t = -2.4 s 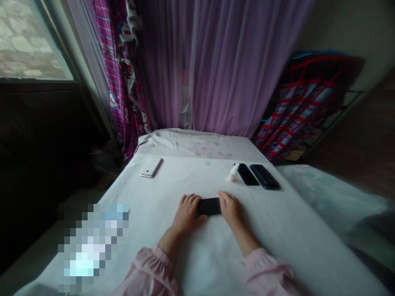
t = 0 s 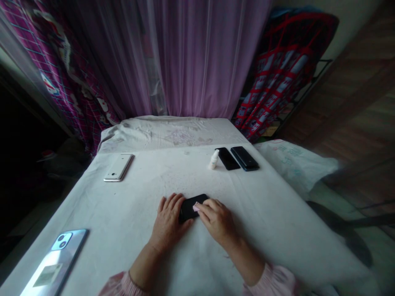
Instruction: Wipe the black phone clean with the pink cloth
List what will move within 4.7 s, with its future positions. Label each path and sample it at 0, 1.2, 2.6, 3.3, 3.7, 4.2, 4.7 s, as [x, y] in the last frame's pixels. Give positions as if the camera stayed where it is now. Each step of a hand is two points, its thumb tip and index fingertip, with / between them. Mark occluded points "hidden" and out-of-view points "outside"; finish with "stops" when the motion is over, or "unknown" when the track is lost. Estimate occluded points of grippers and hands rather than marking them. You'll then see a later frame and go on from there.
small pink cloth: [196, 207] [199, 193] [186, 203] [195, 199] [204, 206] [195, 211] [205, 197]
right hand: [200, 209]/[194, 205] [202, 194]/[199, 195] [191, 203]/[187, 203] [199, 200]/[194, 199] [206, 207]/[201, 206] [200, 210]/[195, 210] [208, 198]/[204, 197]

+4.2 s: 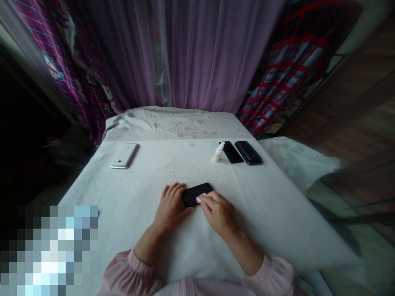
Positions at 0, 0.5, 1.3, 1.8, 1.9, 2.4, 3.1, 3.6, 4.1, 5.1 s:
small pink cloth: [199, 199] [208, 186] [212, 195] [209, 185] [206, 185] [185, 190] [209, 195] [192, 186] [207, 185] [204, 187]
left hand: [192, 208]/[188, 190] [191, 207]/[188, 189] [191, 206]/[189, 188] [189, 205]/[185, 188] [188, 205]/[185, 189] [190, 205]/[186, 188] [189, 206]/[186, 187] [188, 205]/[186, 187] [186, 202]/[186, 185] [81, 244]/[53, 241]
right hand: [204, 198]/[199, 198] [212, 187]/[208, 187] [215, 194]/[211, 194] [211, 184]/[208, 186] [209, 185]/[206, 186] [188, 190]/[184, 193] [209, 195]/[206, 196] [195, 185]/[192, 187] [210, 184]/[206, 184] [207, 189]/[202, 186]

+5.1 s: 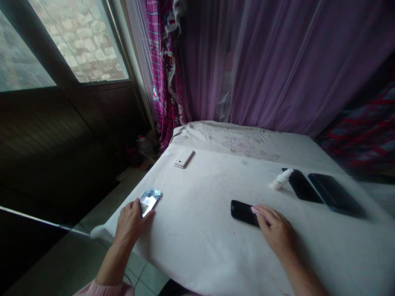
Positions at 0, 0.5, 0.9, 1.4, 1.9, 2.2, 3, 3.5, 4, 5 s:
small pink cloth: [254, 210] [254, 210] [253, 210] [254, 210] [253, 210] [252, 209] [251, 206] [244, 206] [248, 206] [254, 211]
shiny light blue phone: [144, 207] [149, 203] [145, 199] [139, 199] [149, 193] [152, 195] stops
left hand: [150, 209]/[137, 200] [155, 206]/[142, 192] [150, 192]/[147, 192] [137, 190]/[148, 190] [153, 196]/[147, 187] [155, 199]/[149, 189] [244, 225]/[241, 199] [240, 219]/[239, 199] [240, 220]/[239, 199] [243, 227]/[240, 201]
right hand: [259, 213]/[252, 208] [258, 213]/[253, 208] [258, 213]/[252, 208] [258, 213]/[253, 208] [257, 213]/[251, 208] [256, 213]/[250, 208] [255, 207]/[248, 202] [249, 206]/[240, 201] [252, 207]/[243, 202] [256, 209]/[248, 205]

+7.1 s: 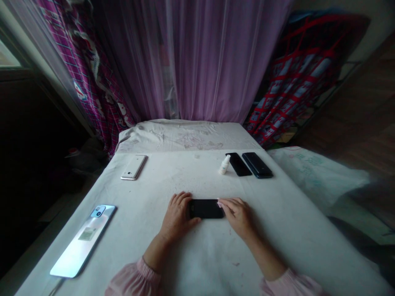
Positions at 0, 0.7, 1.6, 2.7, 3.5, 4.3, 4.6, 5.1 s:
black phone: [206, 209] [205, 211] [216, 211] [218, 207] [202, 203] stops
small pink cloth: [220, 203] [205, 192] [208, 196] [221, 201] [210, 191] [211, 191] [212, 194] [194, 198]
left hand: [199, 219]/[194, 199] [209, 231]/[206, 206] [207, 216]/[211, 210] [212, 216]/[212, 197] [200, 212]/[195, 197] [201, 211]/[197, 195] [201, 214]/[193, 195] [197, 213]/[192, 197]
right hand: [222, 203]/[215, 201] [206, 191]/[202, 191] [209, 195]/[205, 194] [224, 200]/[218, 199] [212, 189]/[208, 189] [213, 191]/[208, 190] [216, 194]/[210, 193] [197, 197]/[193, 198]

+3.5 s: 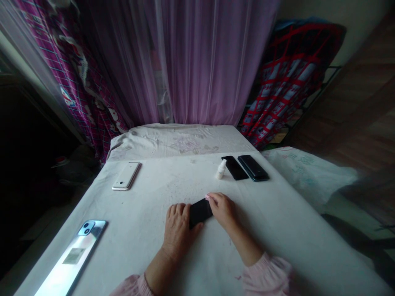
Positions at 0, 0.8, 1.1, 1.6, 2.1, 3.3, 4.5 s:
small pink cloth: [207, 197] [208, 198] [210, 201] [192, 206] [201, 202] [192, 212] [216, 211]
right hand: [209, 196]/[205, 195] [211, 197]/[206, 196] [213, 200]/[207, 199] [194, 205]/[190, 206] [203, 201]/[199, 201] [194, 212]/[190, 217] [218, 211]/[214, 214]

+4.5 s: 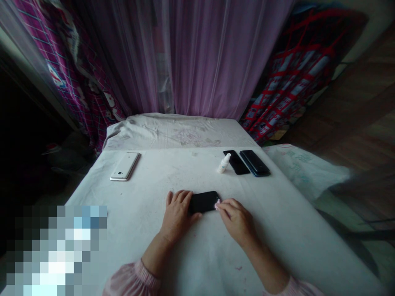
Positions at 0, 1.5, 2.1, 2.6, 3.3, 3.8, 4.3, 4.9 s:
small pink cloth: [217, 205] [219, 202] [213, 191] [191, 197] [193, 198] [205, 192] [197, 208] [215, 201]
right hand: [220, 205]/[215, 208] [221, 202]/[217, 204] [215, 190]/[211, 191] [194, 196]/[190, 199] [196, 197]/[191, 199] [207, 191]/[203, 192] [198, 208]/[193, 211] [216, 202]/[212, 203]

